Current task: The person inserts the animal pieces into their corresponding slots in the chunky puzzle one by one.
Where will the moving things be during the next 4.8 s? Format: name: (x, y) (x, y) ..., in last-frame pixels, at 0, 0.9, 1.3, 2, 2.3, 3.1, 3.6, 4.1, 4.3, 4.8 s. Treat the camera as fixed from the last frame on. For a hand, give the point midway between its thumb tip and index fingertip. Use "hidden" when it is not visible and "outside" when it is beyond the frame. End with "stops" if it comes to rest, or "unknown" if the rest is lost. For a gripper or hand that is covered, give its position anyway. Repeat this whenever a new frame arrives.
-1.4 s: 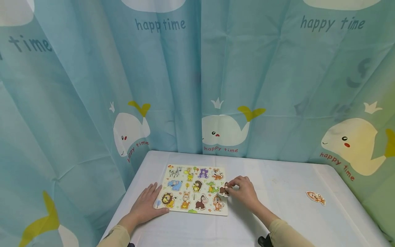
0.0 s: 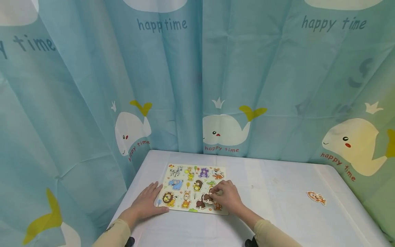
dark brown gorilla puzzle piece: (209, 197) (203, 202) stops
right hand: (211, 196) (204, 200) (203, 201) (202, 202) (202, 202) (202, 203) (207, 197) (225, 185) (237, 181) (263, 182)

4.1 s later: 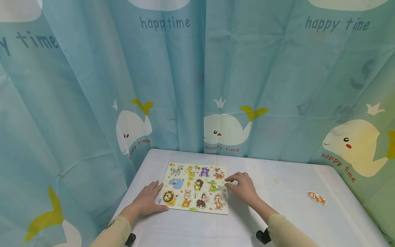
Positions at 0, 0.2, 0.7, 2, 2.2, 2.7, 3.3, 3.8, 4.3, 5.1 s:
orange monkey puzzle piece: (317, 198) (317, 198) (317, 198) (315, 198) (316, 198) (315, 197) (315, 197) (308, 194) (285, 186) (280, 190)
right hand: (226, 184) (237, 181) (264, 182) (323, 197) (323, 199) (321, 200) (321, 200) (313, 195) (289, 188) (283, 192)

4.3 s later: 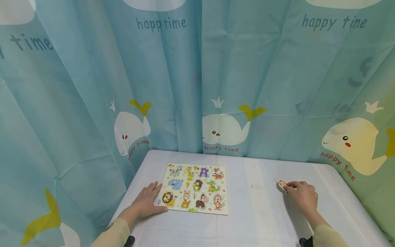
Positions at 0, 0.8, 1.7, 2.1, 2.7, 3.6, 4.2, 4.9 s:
orange monkey puzzle piece: (285, 186) (279, 189) (279, 190) (279, 190) (276, 188) (246, 188) (234, 192) (224, 196)
right hand: (289, 187) (282, 192) (282, 191) (282, 191) (280, 189) (249, 189) (236, 194) (226, 198)

